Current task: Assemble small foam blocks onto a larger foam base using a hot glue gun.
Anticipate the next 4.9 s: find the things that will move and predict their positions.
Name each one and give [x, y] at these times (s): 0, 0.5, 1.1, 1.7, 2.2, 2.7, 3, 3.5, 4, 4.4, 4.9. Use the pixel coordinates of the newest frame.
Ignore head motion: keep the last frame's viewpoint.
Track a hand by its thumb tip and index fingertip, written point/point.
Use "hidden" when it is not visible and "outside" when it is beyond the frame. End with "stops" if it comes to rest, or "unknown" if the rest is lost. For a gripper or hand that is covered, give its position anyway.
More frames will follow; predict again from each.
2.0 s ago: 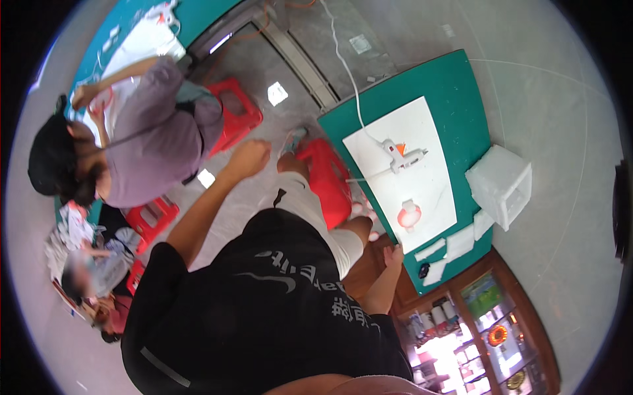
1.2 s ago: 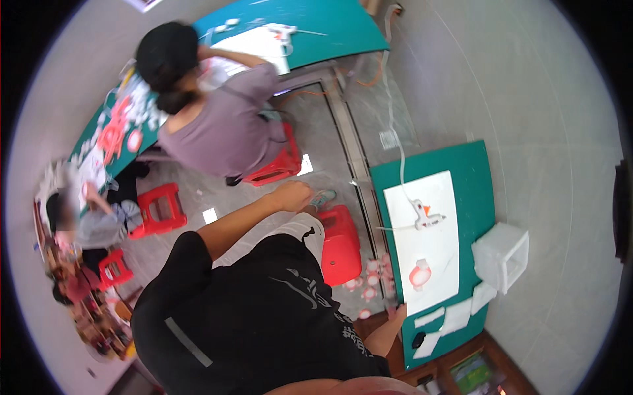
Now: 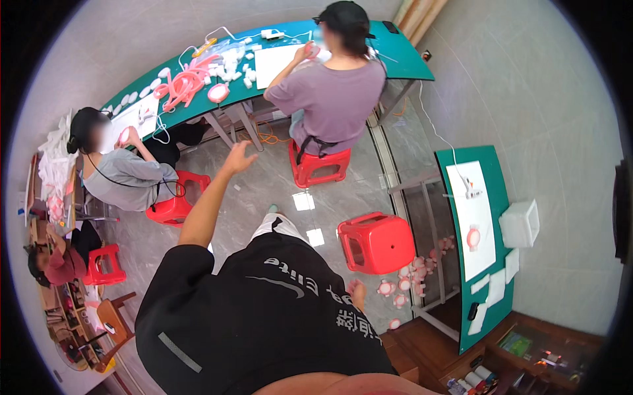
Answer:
handful of small white foam blocks: hidden hidden hidden [232, 76] [236, 77] [232, 75] [235, 87] [236, 91] [241, 95] [244, 100] [248, 104]
left hand: [255, 155]/[249, 142] [208, 221]/[205, 218] [205, 196]/[206, 197] [195, 144]/[194, 145] [191, 131]/[192, 131] [220, 80]/[221, 78] [234, 82]/[239, 87] [232, 84]/[241, 89] [242, 99]/[241, 88] [236, 90]/[234, 81] [227, 82]/[229, 76]
right hand: [357, 279]/[355, 279] [296, 176]/[299, 177] [228, 96]/[236, 73] [226, 92]/[230, 73] [231, 87]/[234, 75] [227, 81]/[233, 73] [226, 89]/[235, 82] [226, 94]/[233, 85] [234, 100]/[242, 92] [238, 106]/[246, 99] [241, 112]/[249, 102]

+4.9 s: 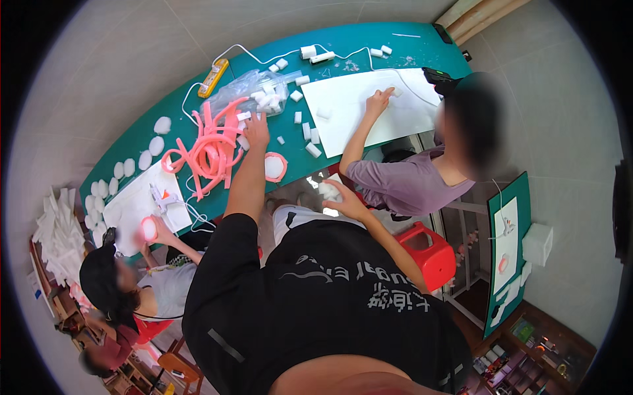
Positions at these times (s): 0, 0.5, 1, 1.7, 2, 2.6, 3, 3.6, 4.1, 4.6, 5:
handful of small white foam blocks: [330, 192] [334, 199] [368, 243] [434, 310] [444, 325] [435, 329] [470, 315] [469, 324] [502, 282] stops
handful of small white foam blocks: [256, 118] [256, 118] [319, 197] [445, 277] [457, 277] [498, 270] [506, 259] [497, 279] [499, 251] [500, 240] [500, 241]
left hand: [264, 125]/[263, 114] [266, 124]/[262, 112] [326, 203]/[324, 185] [440, 280]/[451, 274] [456, 279]/[463, 273] [494, 272]/[500, 271] [503, 261]/[508, 260] [493, 282]/[499, 278] [496, 253]/[503, 249] [496, 243]/[504, 239] [496, 244]/[504, 241]
right hand: [324, 204]/[325, 181] [327, 214]/[328, 191] [355, 250]/[365, 229] [428, 310]/[436, 302] [441, 323]/[446, 319] [436, 325]/[435, 326] [469, 311]/[470, 312] [468, 321]/[469, 320] [498, 278]/[505, 279] [497, 280]/[504, 283] [496, 281]/[503, 284]

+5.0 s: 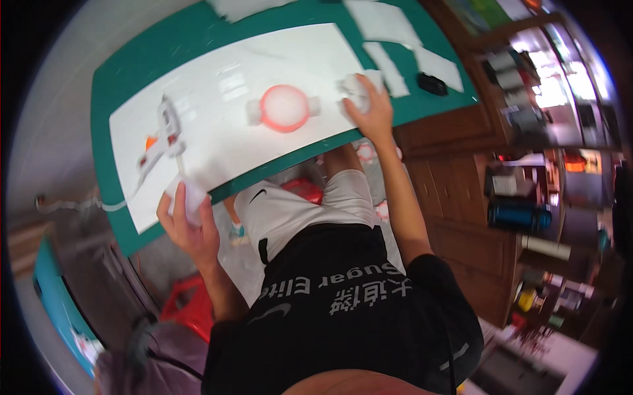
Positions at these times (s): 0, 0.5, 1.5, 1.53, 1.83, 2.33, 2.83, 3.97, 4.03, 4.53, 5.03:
white hot glue gun: [168, 134] [168, 134] [168, 134] [168, 134] [168, 134] [168, 134] [168, 134] [163, 133] [160, 131] [204, 183] [209, 182]
handful of small white foam blocks: [361, 90] [357, 89] [360, 92] [360, 93] [374, 90] [382, 70] hidden hidden hidden hidden hidden
handful of small white foam blocks: [187, 198] [188, 209] [217, 173] [217, 170] [294, 105] [358, 56] stops
small white foam block: hidden hidden hidden hidden hidden hidden hidden [335, 102] [334, 102] [285, 122] [265, 133]
left hand: [205, 198]/[182, 184] [200, 207]/[180, 190] [226, 175]/[212, 152] [227, 173]/[214, 150] [299, 114]/[303, 83] [339, 68]/[350, 41] [237, 173]/[232, 148] [153, 161]/[151, 131] [154, 161]/[151, 131] [212, 200]/[201, 177] [218, 200]/[208, 182]
right hand: [346, 101]/[359, 77] [342, 104]/[356, 78] [342, 107]/[356, 80] [341, 108]/[356, 81] [358, 98]/[371, 74] [385, 82]/[380, 56] [408, 66]/[399, 56] [341, 114]/[336, 91] [340, 116]/[335, 91] [294, 138]/[299, 98] [274, 149]/[276, 113]

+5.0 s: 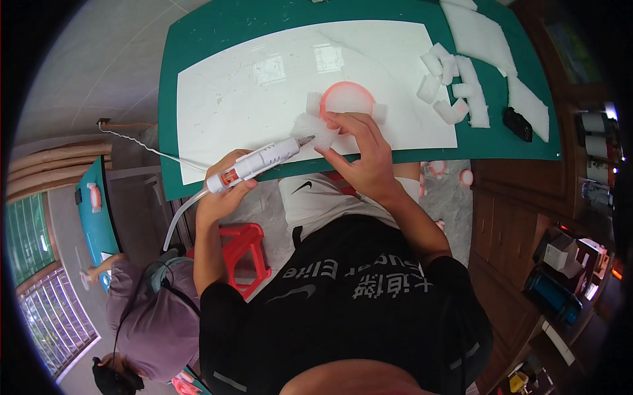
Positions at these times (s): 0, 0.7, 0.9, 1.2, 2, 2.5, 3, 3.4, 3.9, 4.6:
white hot glue gun: [251, 165] [230, 152] [229, 135] [229, 124] stops
round white foam base with pink rim: [347, 103] [347, 103] [347, 103] [347, 103] [349, 109] [354, 142] [360, 157] [358, 158] stops
small white foam block: [315, 131] [330, 129] [352, 126] [380, 128] [414, 128] [421, 130] [405, 143] [399, 148] [398, 151] [391, 149]
left hand: [258, 182]/[255, 161] [240, 166]/[236, 151] [230, 149]/[222, 133] [221, 149]/[218, 126] [340, 118]/[319, 85] [334, 130]/[317, 85] [336, 135]/[326, 93] [336, 135]/[327, 94] [342, 135]/[319, 87] [355, 158]/[301, 91]
right hand: [323, 148]/[329, 115] [338, 146]/[349, 116] [357, 142]/[369, 112] [384, 142]/[400, 112] [416, 143]/[432, 112] [424, 150]/[438, 116] [411, 162]/[415, 140] [405, 168]/[404, 148] [402, 170]/[401, 158] [391, 176]/[390, 174]

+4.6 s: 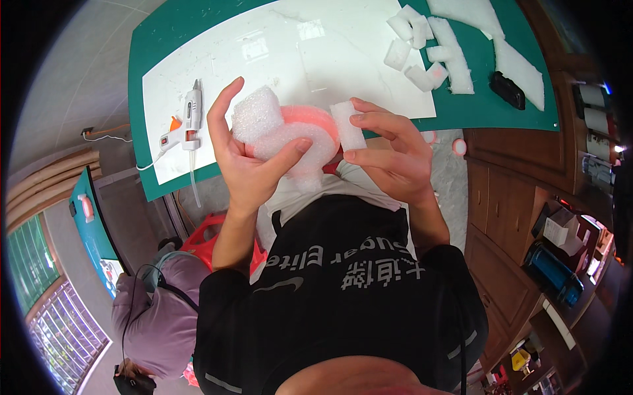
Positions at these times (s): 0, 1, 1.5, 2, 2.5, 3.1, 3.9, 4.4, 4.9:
round white foam base with pink rim: [300, 140] [297, 141] [295, 134] [291, 88] [277, 67] [257, 70] [300, 88] [282, 96] [303, 69]
small white foam block: [348, 125] [351, 133] [348, 129] [343, 93] [328, 66] [308, 58] [343, 107] [329, 101] [318, 96]
left hand: [306, 141]/[237, 79] [309, 134]/[259, 79] [306, 127]/[261, 77] [300, 90]/[264, 46] [291, 64]/[259, 38] [271, 61]/[239, 43] [304, 87]/[292, 32] [260, 104]/[258, 84] [176, 150]/[181, 122]
right hand: [352, 155]/[346, 155] [359, 151]/[348, 143] [358, 146]/[347, 136] [350, 112]/[336, 94] [339, 80]/[326, 54] [317, 72]/[300, 46] [330, 98]/[316, 45] [317, 99]/[309, 76] [325, 86]/[328, 55]

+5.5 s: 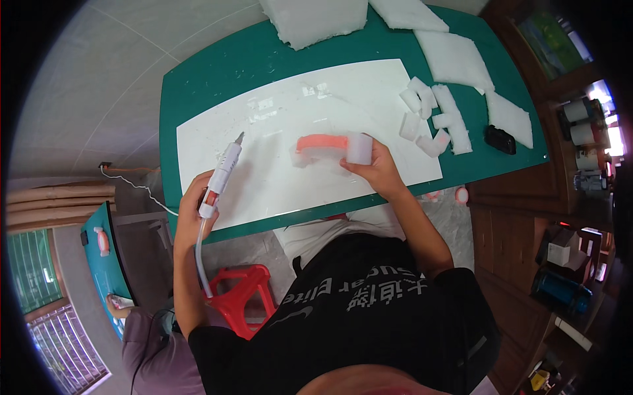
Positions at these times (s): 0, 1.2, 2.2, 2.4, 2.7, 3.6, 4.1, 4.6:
white hot glue gun: [220, 180] [219, 204] [231, 174] stops
round white foam base with pink rim: [322, 149] [286, 173] [327, 150] [323, 150] [325, 152] [323, 157] [305, 148] [313, 150]
left hand: [218, 201]/[216, 181] [228, 217]/[228, 210] [216, 198]/[209, 175] [215, 187]/[203, 163] [297, 174]/[286, 135] [308, 170]/[303, 148] [293, 161]/[285, 143] [304, 164]/[297, 146]
right hand: [341, 165]/[340, 141] [305, 186]/[301, 159] [345, 167]/[343, 138] [343, 168]/[340, 141] [342, 167]/[338, 144] [347, 173]/[339, 149] [436, 146]/[437, 132] [421, 155]/[424, 142]

